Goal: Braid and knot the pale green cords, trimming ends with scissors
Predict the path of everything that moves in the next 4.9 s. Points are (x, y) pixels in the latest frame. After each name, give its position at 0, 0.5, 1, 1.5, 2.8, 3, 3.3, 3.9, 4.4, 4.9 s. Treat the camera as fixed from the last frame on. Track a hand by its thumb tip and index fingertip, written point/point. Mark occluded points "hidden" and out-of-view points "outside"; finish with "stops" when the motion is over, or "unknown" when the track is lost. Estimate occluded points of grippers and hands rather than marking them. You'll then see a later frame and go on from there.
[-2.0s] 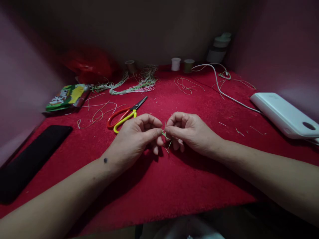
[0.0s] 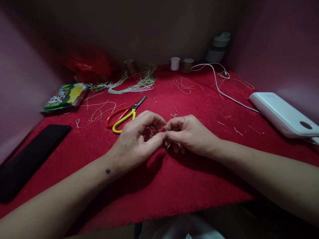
small braided pale green cord piece: (166, 134) (164, 135) (166, 134) (164, 131) (165, 130) stops
left hand: (165, 132)/(166, 129) (164, 128)/(164, 131) (168, 128)/(166, 132) (166, 128)/(164, 130) (159, 127)/(166, 132) (159, 129)/(167, 132) (160, 130)/(165, 131) (163, 128)/(166, 128) (164, 126)/(162, 124) (164, 126)/(160, 119)
right hand: (163, 136)/(164, 139) (163, 138)/(166, 143) (161, 139)/(168, 144) (160, 137)/(166, 143) (163, 130)/(167, 134) (164, 129)/(166, 133) (164, 129)/(166, 133) (165, 128)/(166, 133) (164, 129)/(164, 134) (163, 126)/(166, 134)

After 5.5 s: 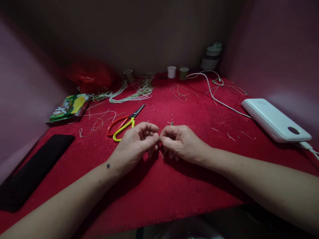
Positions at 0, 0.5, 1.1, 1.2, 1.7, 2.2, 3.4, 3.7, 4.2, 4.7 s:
left hand: (161, 136)/(158, 132) (162, 137)/(158, 132) (161, 136)/(157, 133) (161, 136)/(158, 134) (161, 135)/(159, 134) (160, 137)/(159, 135) (162, 139)/(164, 138) (162, 138)/(162, 137) stops
right hand: (161, 141)/(161, 146) (161, 139)/(162, 144) (163, 139)/(162, 143) (163, 138)/(163, 143) (161, 134)/(163, 142) (161, 135)/(164, 143) (160, 138)/(163, 143) (161, 137)/(163, 143) (161, 134)/(164, 142) (162, 137)/(164, 143)

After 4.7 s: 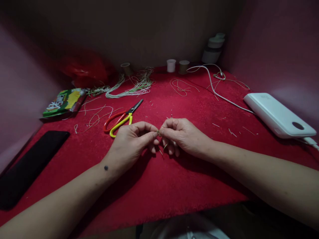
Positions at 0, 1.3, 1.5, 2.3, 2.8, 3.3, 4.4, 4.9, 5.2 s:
left hand: (160, 133)/(160, 135) (159, 132)/(160, 133) (159, 132)/(159, 134) (155, 135)/(159, 141) (154, 136)/(158, 140) (153, 137)/(160, 141) (155, 137)/(160, 141) (152, 125)/(152, 126) (161, 132)/(157, 132)
right hand: (160, 132)/(163, 139) (160, 133)/(163, 138) (160, 132)/(162, 138) (161, 132)/(164, 136) (160, 128)/(164, 135) (159, 126)/(164, 134) (158, 127)/(164, 136) (159, 125)/(164, 133) (160, 124)/(164, 131)

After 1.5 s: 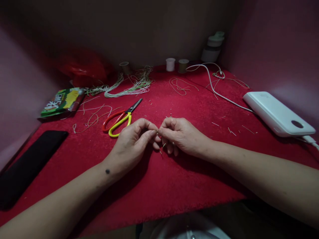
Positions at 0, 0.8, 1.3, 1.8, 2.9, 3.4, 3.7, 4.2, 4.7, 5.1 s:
left hand: (158, 131)/(158, 133) (154, 134)/(158, 140) (153, 135)/(157, 139) (152, 136)/(159, 140) (154, 136)/(159, 141) (151, 124)/(151, 125) (160, 131)/(156, 131) (158, 128)/(156, 134) (159, 133)/(156, 139) (156, 136)/(158, 139)
right hand: (159, 131)/(161, 137) (160, 131)/(163, 136) (159, 128)/(163, 135) (158, 126)/(163, 133) (157, 126)/(163, 135) (158, 125)/(163, 132) (158, 123)/(163, 130) (158, 127)/(161, 132) (158, 133)/(159, 138) (160, 133)/(161, 139)

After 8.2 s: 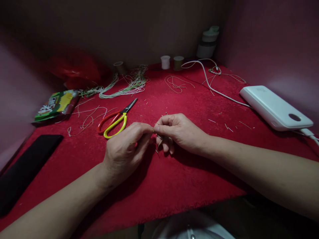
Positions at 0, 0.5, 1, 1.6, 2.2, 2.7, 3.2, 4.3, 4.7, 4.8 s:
left hand: (150, 135)/(156, 134) (152, 135)/(157, 134) (150, 134)/(155, 133) (152, 134)/(156, 131) (151, 130)/(149, 126) (153, 130)/(153, 133) (155, 132)/(153, 135) (164, 136)/(161, 144) (164, 140)/(159, 149) (162, 140)/(158, 145)
right hand: (153, 128)/(157, 136) (152, 129)/(156, 137) (154, 133)/(155, 138) (159, 136)/(156, 142) (152, 133)/(155, 139) (152, 134)/(154, 138) (149, 135)/(155, 139) (152, 124)/(156, 129) (154, 120)/(157, 127) (154, 120)/(156, 127)

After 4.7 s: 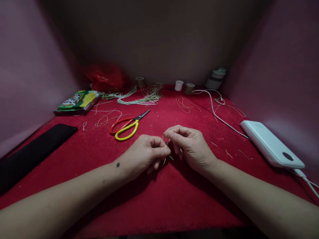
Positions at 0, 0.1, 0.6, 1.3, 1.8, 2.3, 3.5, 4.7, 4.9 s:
left hand: (171, 151)/(165, 159) (170, 152)/(165, 155) (168, 141)/(167, 149) (168, 143)/(165, 151) (169, 147)/(165, 151) (167, 140)/(164, 147) (166, 141)/(162, 142) (166, 143)/(163, 147) (165, 143)/(163, 146)
right hand: (167, 132)/(167, 138) (167, 132)/(167, 138) (166, 135)/(164, 139) (164, 139)/(164, 141) (165, 136)/(165, 141) (166, 133)/(166, 139) (165, 141)/(166, 145) stops

